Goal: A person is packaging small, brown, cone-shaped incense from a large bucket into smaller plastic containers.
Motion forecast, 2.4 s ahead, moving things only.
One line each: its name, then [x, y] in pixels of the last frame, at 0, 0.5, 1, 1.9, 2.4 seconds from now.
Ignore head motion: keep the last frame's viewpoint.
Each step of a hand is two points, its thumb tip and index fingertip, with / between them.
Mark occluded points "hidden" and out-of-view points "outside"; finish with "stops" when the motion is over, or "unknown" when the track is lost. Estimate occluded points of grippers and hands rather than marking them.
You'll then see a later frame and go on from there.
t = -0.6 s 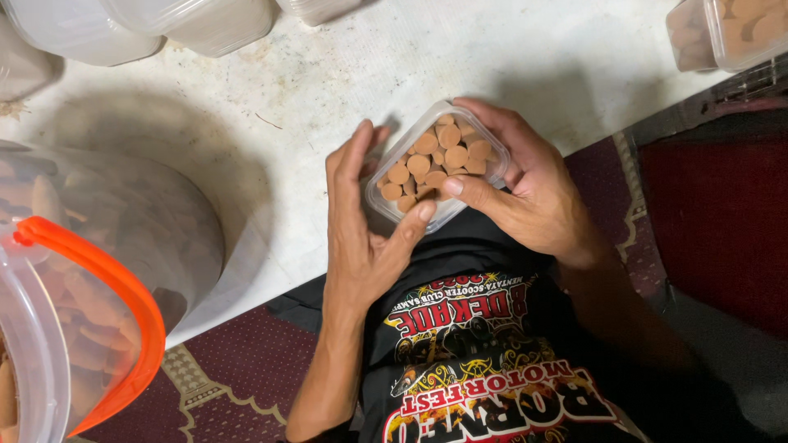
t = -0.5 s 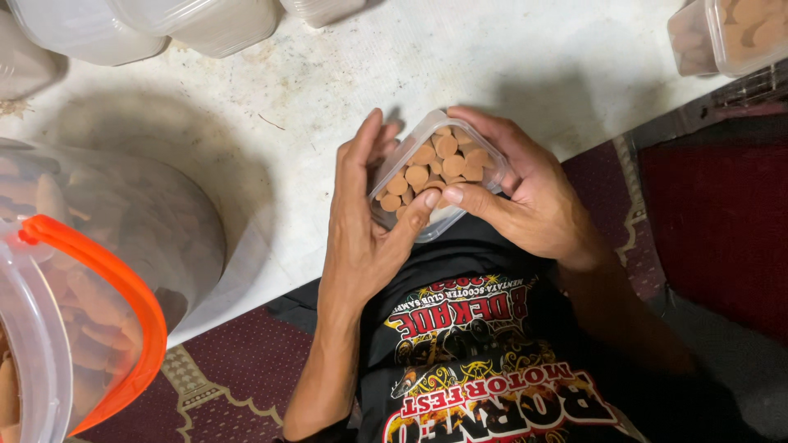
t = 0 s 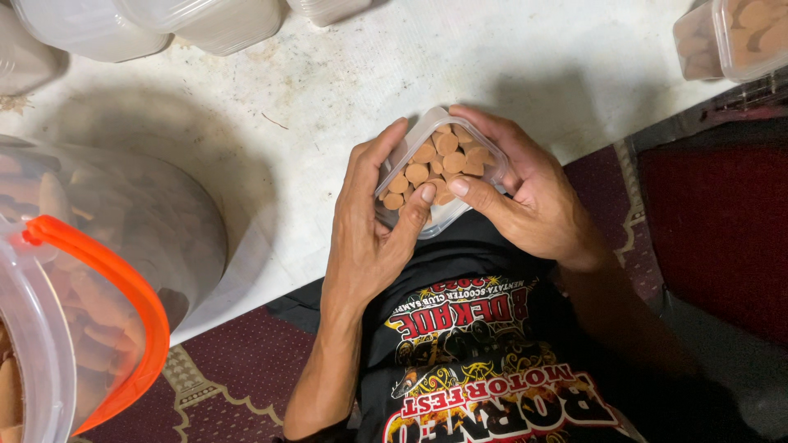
small clear plastic container of brown incense cones: [441, 170] [437, 160] [475, 141] [471, 145] [458, 150]
left hand: [428, 186]/[403, 123] [434, 171]/[407, 121] [498, 190]/[433, 94] [425, 127]/[408, 76] [413, 170]/[391, 114]
right hand: [453, 181]/[456, 113] [470, 149]/[462, 103] [536, 115]/[526, 88] [522, 171]/[525, 151] [517, 158]/[534, 134]

